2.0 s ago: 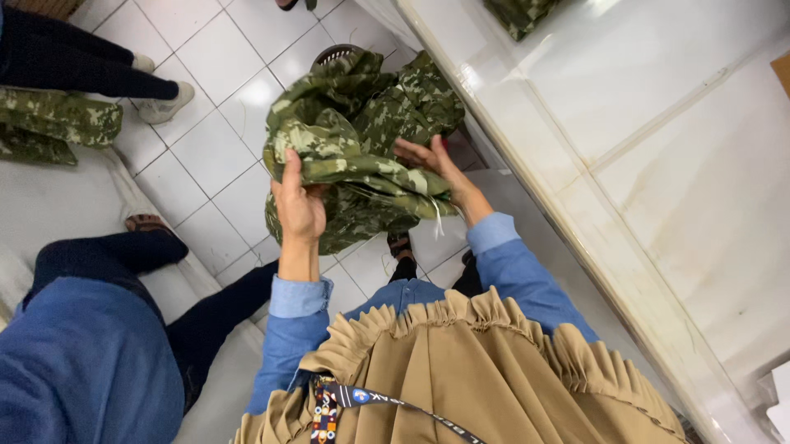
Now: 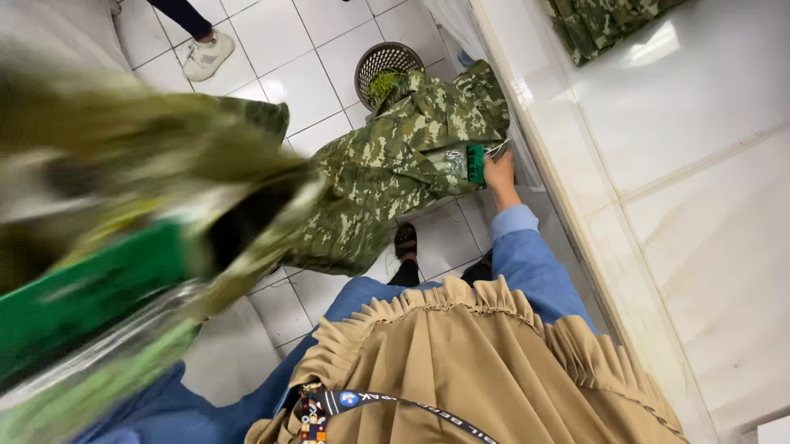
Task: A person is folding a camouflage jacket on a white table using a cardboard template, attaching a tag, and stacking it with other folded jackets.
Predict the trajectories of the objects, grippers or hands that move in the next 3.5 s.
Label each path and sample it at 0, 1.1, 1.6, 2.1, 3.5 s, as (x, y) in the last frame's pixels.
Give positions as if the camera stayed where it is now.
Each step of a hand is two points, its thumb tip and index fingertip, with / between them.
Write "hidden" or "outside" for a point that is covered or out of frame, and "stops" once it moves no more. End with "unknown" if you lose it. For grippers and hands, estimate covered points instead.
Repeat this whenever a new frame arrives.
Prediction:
camouflage jacket: (136, 222) (414, 192) (577, 224) (683, 244) (679, 259)
left hand: (44, 281)/(47, 268) (390, 150)/(406, 115) unknown
right hand: (487, 159)/(512, 153) (445, 185)/(466, 103) (638, 252)/(656, 213) outside (720, 273)/(715, 281)

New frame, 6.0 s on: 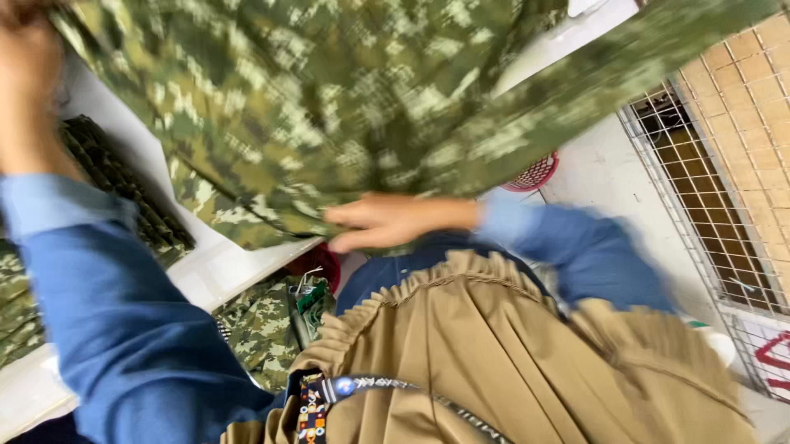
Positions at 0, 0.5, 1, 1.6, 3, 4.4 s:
camouflage jacket: (346, 111) (334, 99) (362, 103) (340, 78) (310, 119) (364, 79)
right hand: (337, 259)/(342, 254) (502, 69)/(539, 55) (469, 7)/outside outside (434, 33)/(448, 4) outside

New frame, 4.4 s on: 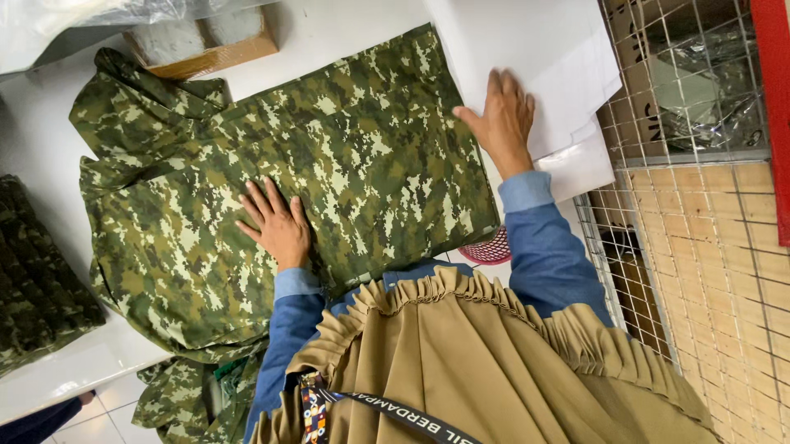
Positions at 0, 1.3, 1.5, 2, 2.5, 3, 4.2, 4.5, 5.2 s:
camouflage jacket: (302, 185) (302, 185) (302, 185) (287, 186) (284, 188) (289, 190) (289, 190) (289, 190) (294, 208)
white cardboard template: (537, 68) (267, 196) (249, 206) (235, 218) (230, 218) (203, 249) (196, 239) (145, 275) (145, 275)
left hand: (293, 198)/(263, 179) (153, 288)/(163, 285) (150, 287)/(152, 281) (146, 314)/(115, 316) (116, 304)/(106, 295) (162, 270)/(130, 260) (205, 241)/(168, 227) (208, 241)/(172, 228) (179, 273)/(151, 236)
right hand: (457, 110)/(498, 67) (313, 174)/(315, 164) (293, 180)/(295, 173) (275, 192)/(281, 187) (279, 195)/(281, 189) (286, 227)/(297, 229) (295, 230)/(290, 198) (219, 134)/(209, 110) (202, 265)/(190, 226)

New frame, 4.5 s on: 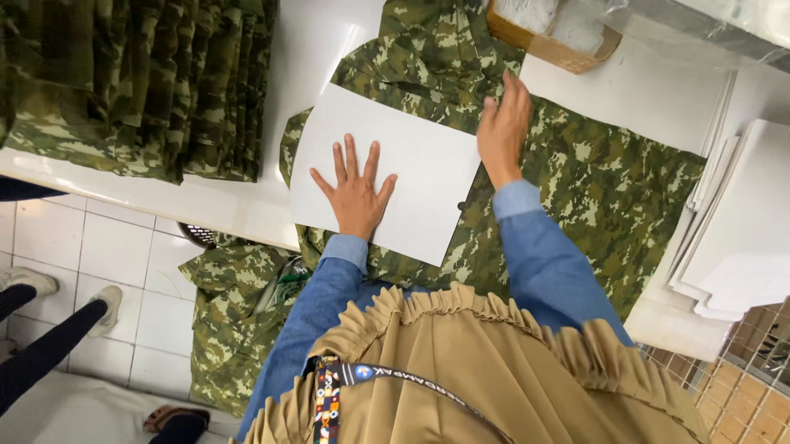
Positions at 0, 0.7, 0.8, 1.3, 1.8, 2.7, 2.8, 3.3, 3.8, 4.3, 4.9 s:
camouflage jacket: (494, 191) (489, 208) (489, 207) (475, 215) (488, 217) (460, 209) (455, 199) (463, 208) (467, 205) (467, 205) (470, 218)
left hand: (395, 180)/(376, 146) (346, 185)/(360, 143) (354, 174)/(365, 150) (356, 170)/(355, 187) (365, 174)/(357, 157) (447, 178)/(460, 157) (442, 183)/(466, 170) (447, 190)/(443, 187) (438, 189)/(439, 186) (367, 213)/(371, 182) (374, 234)/(378, 206)
right hand: (488, 106)/(500, 82) (395, 204)/(412, 164) (371, 225)/(384, 176) (377, 234)/(376, 233) (389, 235)/(388, 202) (684, 236)/(678, 224) (651, 269)/(655, 244) (506, 196)/(519, 161) (448, 191)/(459, 156) (459, 293)/(494, 254) (514, 386)/(520, 374)

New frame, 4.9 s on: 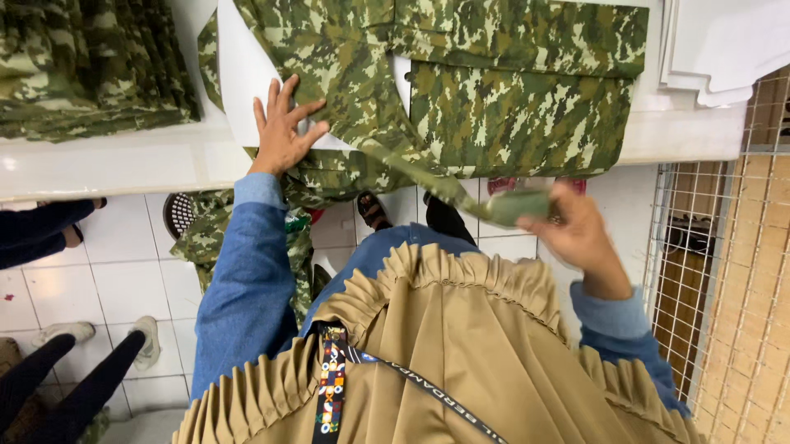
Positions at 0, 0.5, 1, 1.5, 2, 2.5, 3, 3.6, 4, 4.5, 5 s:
camouflage jacket: (426, 86) (429, 94) (433, 57) (444, 55) (447, 58) (441, 53) (426, 40) (420, 62) (430, 73) (420, 65) (418, 72)
left hand: (330, 128)/(328, 106) (322, 112)/(318, 119) (315, 69)/(315, 91) (312, 77)/(313, 96) (284, 103)/(317, 91) (292, 60)/(287, 55) (289, 103)/(286, 73) (275, 132)/(275, 116) (395, 105)/(395, 67) (381, 99)/(372, 83) (374, 82)/(373, 83)
right hand: (519, 219)/(521, 203) (497, 66)/(526, 22) outside (234, 1)/outside (383, 217)/(404, 205) outside outside/(401, 21) (373, 92)/(403, 89) (383, 95)/(400, 94) (576, 48)/(595, 50) (585, 42)/(591, 7)

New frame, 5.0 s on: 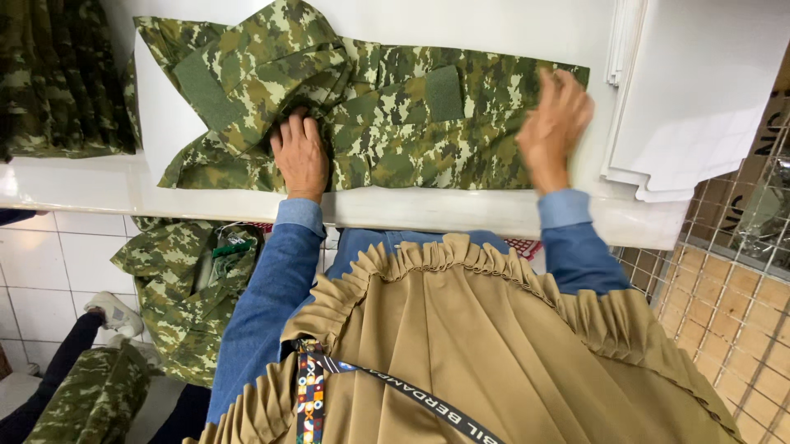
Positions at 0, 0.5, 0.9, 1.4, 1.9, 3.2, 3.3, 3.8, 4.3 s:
camouflage jacket: (364, 117) (359, 113) (340, 111) (344, 106) (331, 107) (348, 99) (360, 100) (369, 114) (355, 124)
left hand: (309, 130)/(308, 131) (316, 128)/(304, 105) (315, 132)/(315, 103) (332, 155)/(304, 89) (308, 145)/(278, 105) (218, 106)/(211, 118) (226, 112)/(216, 113) (213, 107)/(206, 113) (215, 119)/(206, 122)
right hand: (526, 119)/(530, 90) (472, 155)/(501, 116) outside (394, 52)/(430, 19) (193, 89)/(206, 85) (182, 96)/(199, 97) (182, 87)/(201, 88) outside (496, 2)/outside

